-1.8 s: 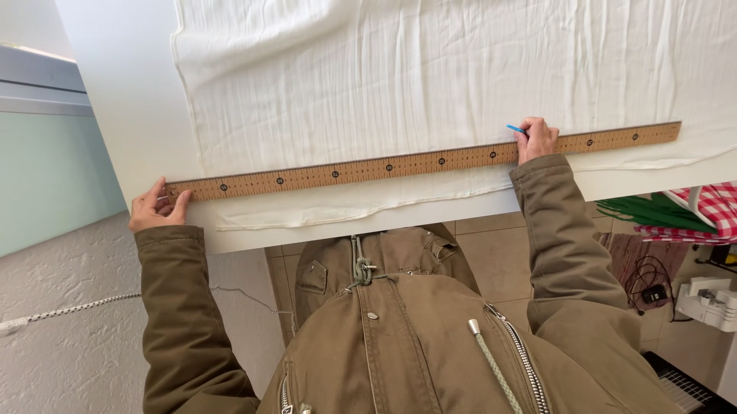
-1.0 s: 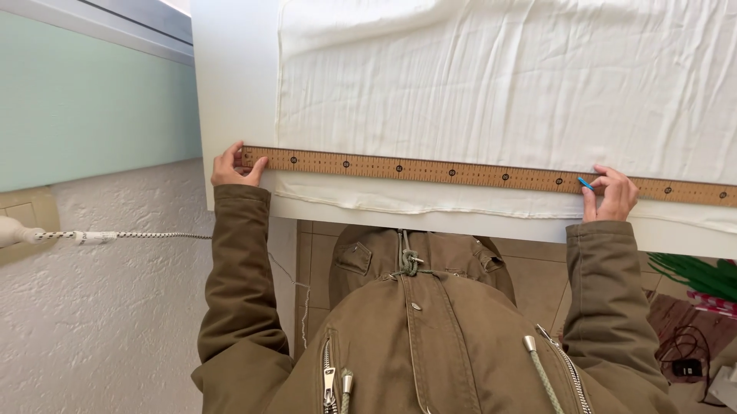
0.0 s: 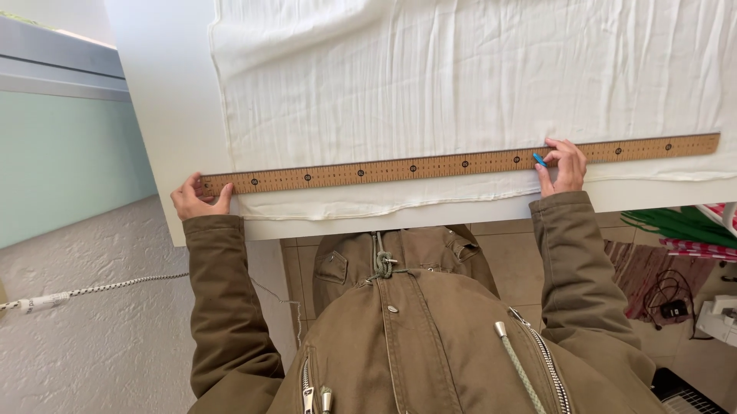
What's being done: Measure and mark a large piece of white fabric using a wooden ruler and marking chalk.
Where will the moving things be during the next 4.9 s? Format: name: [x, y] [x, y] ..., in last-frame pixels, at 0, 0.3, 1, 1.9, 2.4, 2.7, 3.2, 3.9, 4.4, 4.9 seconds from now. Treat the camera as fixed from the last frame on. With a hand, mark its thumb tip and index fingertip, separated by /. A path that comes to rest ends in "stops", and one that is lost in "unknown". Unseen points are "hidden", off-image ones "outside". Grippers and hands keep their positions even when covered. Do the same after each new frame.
blue marking chalk: [539, 160] [560, 151] [344, 179] [322, 148] [226, 169] [235, 170] [264, 167] [306, 162] hidden hidden
left hand: [230, 185]/[198, 173] [237, 196]/[209, 181] [283, 204]/[274, 180] [289, 202]/[275, 176] [280, 197]/[267, 179] [277, 200]/[268, 179] [274, 195]/[270, 178] [281, 195]/[276, 178] [318, 199]/[317, 172] [358, 201]/[350, 167]
right hand: [540, 167]/[548, 161] [557, 152]/[565, 151] [349, 183]/[349, 173] [330, 147]/[331, 138] [233, 170]/[228, 165] [245, 170]/[239, 165] [243, 169]/[241, 163] [311, 164]/[311, 160] [327, 160]/[325, 157] [368, 158]/[371, 154]

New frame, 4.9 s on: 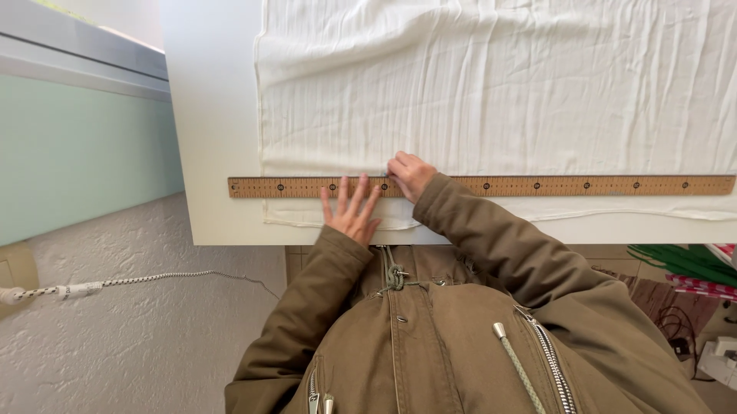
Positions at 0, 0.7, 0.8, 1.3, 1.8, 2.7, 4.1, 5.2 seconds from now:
long wooden ruler: [487, 186] [487, 186] [487, 186] [487, 186] [474, 188] [495, 87] [475, 30] [475, 30]
blue marking chalk: hidden hidden [541, 172] [526, 171] [574, 179] hidden hidden hidden
large white fabric: [501, 98] [501, 98] [501, 98] [501, 98] [501, 98] [501, 98] [490, 89] [506, 73]
left hand: [378, 218]/[373, 184] [387, 219]/[387, 184] [386, 219]/[387, 185] [383, 217]/[388, 184] [391, 201]/[398, 175] [340, 103]/[371, 73] [287, 183]/[258, 155] unknown
right hand: [391, 176]/[394, 173] [519, 177]/[520, 174] [540, 176]/[541, 170] [529, 176]/[532, 169] [578, 179]/[581, 174] [532, 103]/[543, 71] [626, 212]/[660, 197] outside

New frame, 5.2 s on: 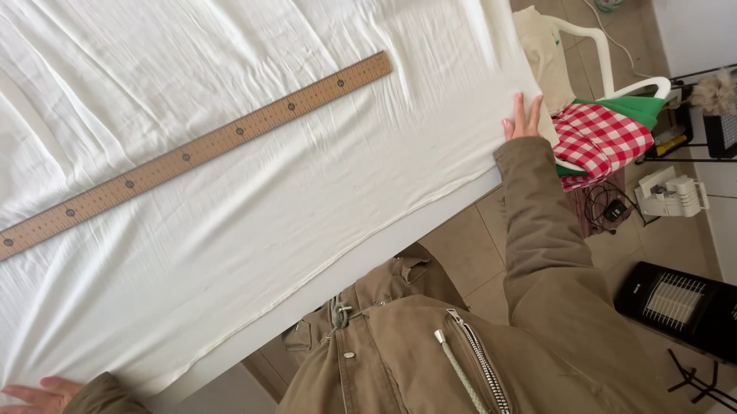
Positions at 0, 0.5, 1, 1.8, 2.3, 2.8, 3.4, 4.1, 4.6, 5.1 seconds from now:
large white fabric: [230, 149] [224, 142] [228, 178] [231, 159] [240, 149] [231, 153] [231, 153] [231, 153] [253, 107] [275, 88]
right hand: [505, 119]/[522, 92] [496, 146]/[517, 119] [502, 113]/[521, 86] unknown

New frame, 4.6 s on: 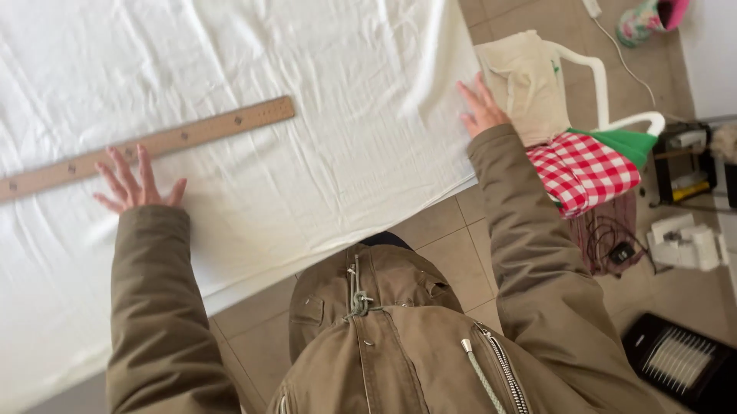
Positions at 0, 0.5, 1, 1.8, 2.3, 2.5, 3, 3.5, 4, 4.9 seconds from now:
large white fabric: [196, 127] [210, 112] [225, 98] [130, 177] [130, 177] [130, 177] [130, 177] [130, 177] hidden hidden
left hand: [185, 185]/[144, 151] [161, 174]/[118, 142] [230, 213]/[198, 179] [302, 279]/[272, 263] [159, 315]/[114, 314] [100, 342]/[52, 347] [224, 338]/[189, 350] [344, 386]/outside outside outside
right hand: [465, 116]/[462, 83] [450, 123]/[458, 88] [489, 170]/[487, 142] [458, 155]/[451, 140] [361, 83]/[346, 78] [372, 80]/[356, 71] [254, 143]/[229, 121] [221, 324]/[187, 342] outside outside

